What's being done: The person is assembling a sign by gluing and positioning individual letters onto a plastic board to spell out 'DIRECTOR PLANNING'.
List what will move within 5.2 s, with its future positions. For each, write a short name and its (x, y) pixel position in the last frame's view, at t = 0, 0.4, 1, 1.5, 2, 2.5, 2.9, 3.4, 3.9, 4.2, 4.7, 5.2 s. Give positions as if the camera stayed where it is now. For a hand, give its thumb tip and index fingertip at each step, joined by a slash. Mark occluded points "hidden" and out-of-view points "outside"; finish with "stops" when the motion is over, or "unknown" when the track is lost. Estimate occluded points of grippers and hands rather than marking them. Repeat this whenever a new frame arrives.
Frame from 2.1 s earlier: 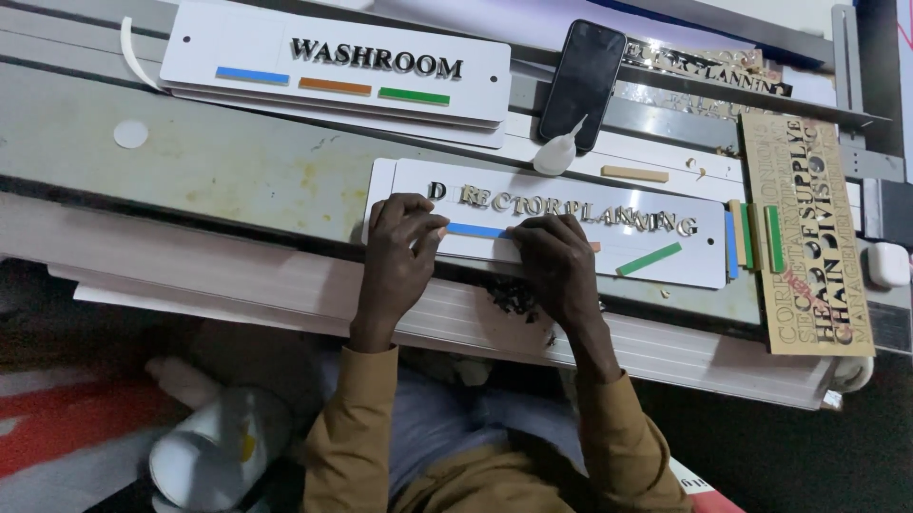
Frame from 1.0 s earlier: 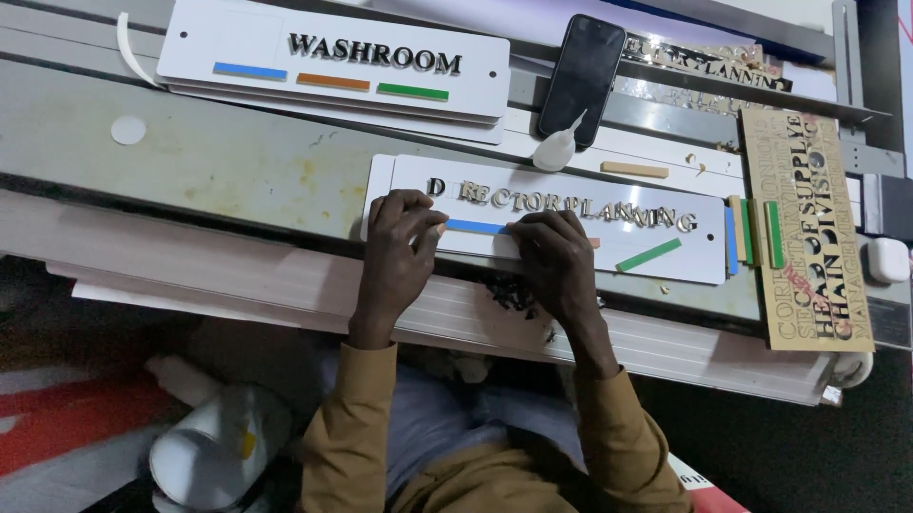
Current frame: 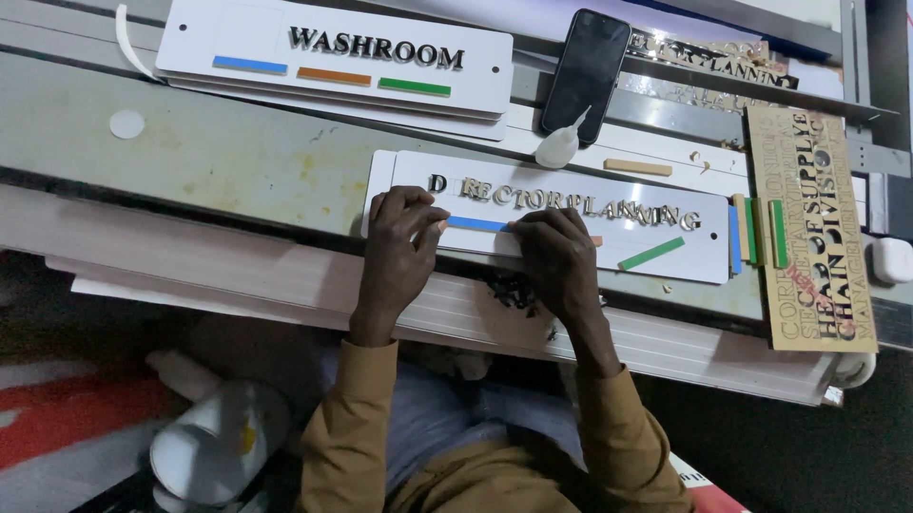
left hand: (441, 222)/(445, 221) (438, 224)/(445, 222) (423, 227)/(442, 214) (427, 232)/(447, 227) (436, 239)/(452, 231) (444, 257)/(449, 240) (446, 253)/(451, 240) (445, 257)/(449, 245) (450, 255)/(453, 244) (449, 253)/(450, 236) (449, 262)/(457, 233) (458, 268)/(470, 234)

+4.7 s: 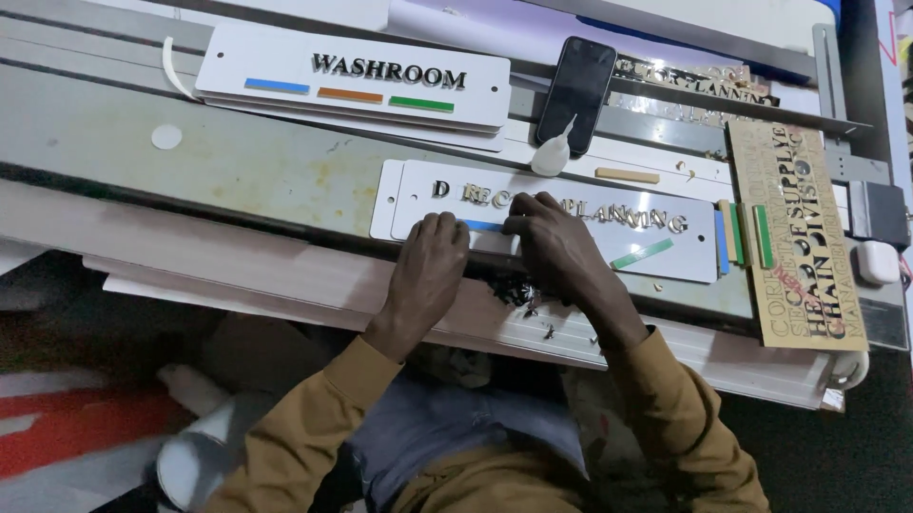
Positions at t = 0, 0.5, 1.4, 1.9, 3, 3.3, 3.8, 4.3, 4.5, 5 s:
left hand: (452, 260)/(460, 232) (461, 267)/(472, 235) (448, 261)/(478, 239) (443, 251)/(480, 229) (458, 263)/(477, 236) (464, 269)/(479, 235) (477, 268)/(480, 240) (456, 250)/(464, 221) (439, 244)/(454, 223) (438, 246)/(455, 227)
right hand: (525, 232)/(505, 242) (523, 235)/(505, 241) (519, 239)/(509, 245) (515, 235)/(491, 241) (521, 244)/(493, 220) (511, 264)/(494, 233) (516, 256)/(499, 244) (519, 261)/(505, 240) (522, 249)/(502, 235) (545, 247)/(517, 237)

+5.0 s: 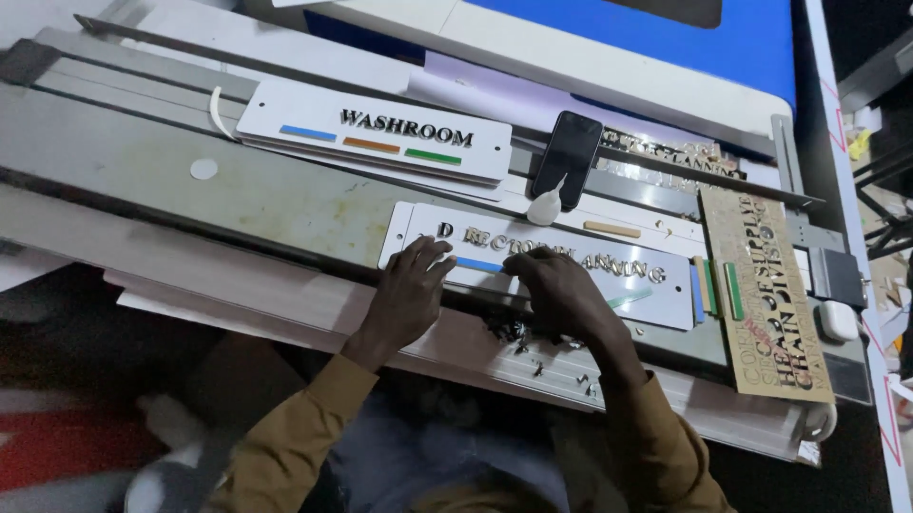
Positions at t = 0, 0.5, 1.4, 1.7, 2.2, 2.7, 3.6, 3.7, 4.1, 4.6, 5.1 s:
orange-brown plastic strip: (569, 266) (569, 266) (569, 266) (569, 266) (544, 296) (534, 307) (555, 371) (555, 373) (555, 372) (555, 368) (549, 364)
left hand: (437, 280)/(453, 264) (425, 284)/(451, 269) (462, 289)/(480, 277) (466, 288)/(483, 274) (470, 294)/(480, 277) (524, 288)/(519, 272) (527, 339)/(539, 306) (530, 343)/(542, 308) (533, 349)/(546, 314) (537, 355)/(551, 319) (536, 352)/(553, 318)
right hand: (533, 287)/(509, 276) (521, 282)/(507, 277) (518, 278)/(502, 278) (544, 264)/(528, 252) (558, 301)/(550, 292) (537, 301)/(537, 298) (535, 333)/(532, 329) (538, 333)/(535, 331) (536, 340)/(535, 337) stops

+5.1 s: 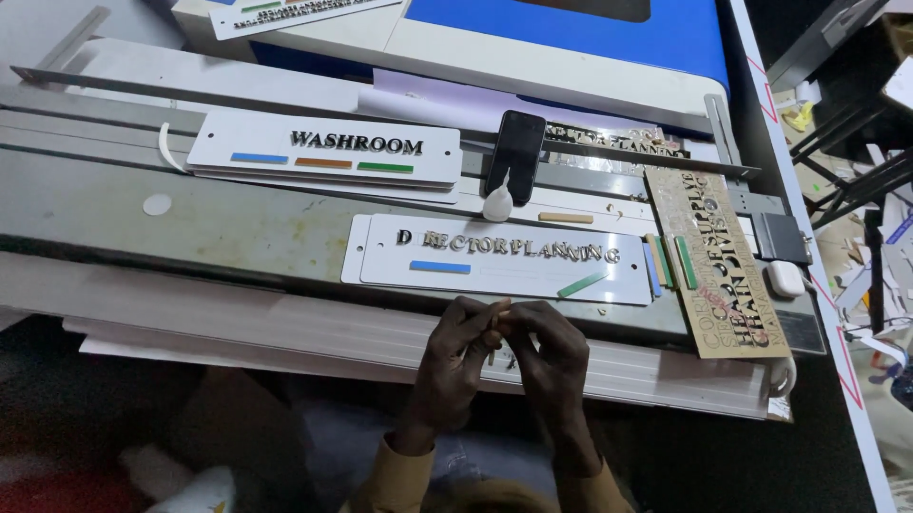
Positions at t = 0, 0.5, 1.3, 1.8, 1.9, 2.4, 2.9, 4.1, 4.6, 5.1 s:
orange-brown plastic strip: (492, 331) (491, 334) (428, 304) (430, 300) (430, 302) (454, 309) (474, 313) (431, 289) (452, 301) (431, 287)
small white glue bottle: (498, 202) (498, 202) (498, 202) (498, 202) (498, 202) (498, 202) (498, 202) (549, 225) (590, 260) (559, 280)
left hand: (497, 333)/(509, 297) (493, 330)/(502, 302) (419, 299)/(423, 280) (406, 298)/(404, 284) (409, 299)/(407, 289) (434, 299)/(422, 293) (472, 316)/(476, 307) (421, 291)/(434, 285) (443, 301)/(453, 285) (427, 294)/(419, 278)
right hand: (499, 324)/(499, 319) (497, 322)/(506, 319) (507, 320)/(507, 324) (493, 315)/(495, 314) (490, 316)/(489, 313) (480, 323)/(482, 293) (484, 315)/(480, 307) (533, 224)/(560, 184) (571, 261)/(583, 253) (542, 283)/(558, 270)

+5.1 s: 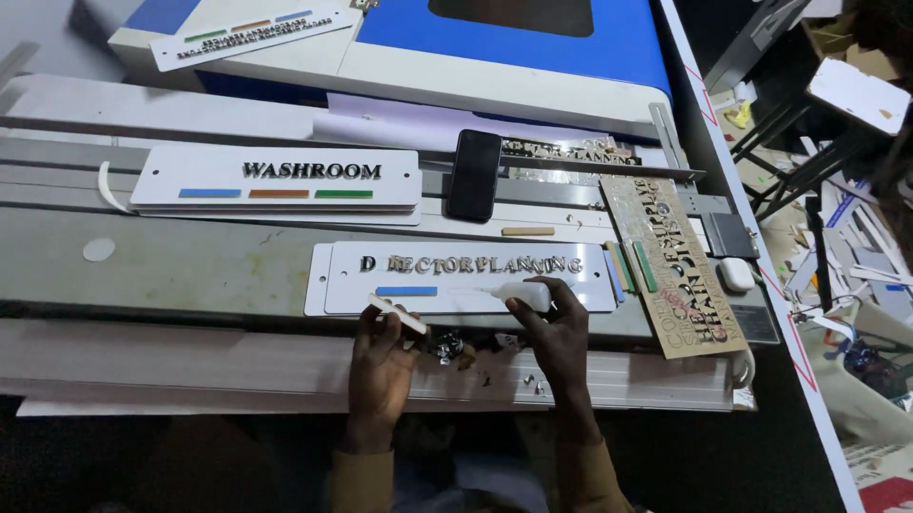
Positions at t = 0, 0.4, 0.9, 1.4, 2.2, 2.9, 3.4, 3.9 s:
orange-brown plastic strip: (398, 313) (387, 319) (392, 315) (393, 315) (397, 314) (408, 313) (415, 313) (422, 311)
small white glue bottle: (525, 296) (515, 299) (508, 297) (507, 299) (515, 300) (541, 302) (555, 304) (563, 306)
left hand: (394, 322)/(385, 305) (393, 326)/(380, 312) (401, 320)/(392, 310) (406, 323)/(398, 311) (410, 325)/(404, 313) (423, 327)/(415, 313) (429, 328)/(420, 313) (434, 331)/(426, 316)
right hand: (508, 302)/(524, 287) (497, 302)/(515, 285) (492, 299)/(508, 285) (490, 299)/(507, 285) (497, 303)/(514, 288) (522, 301)/(539, 289) (538, 304)/(554, 292) (546, 304)/(564, 293)

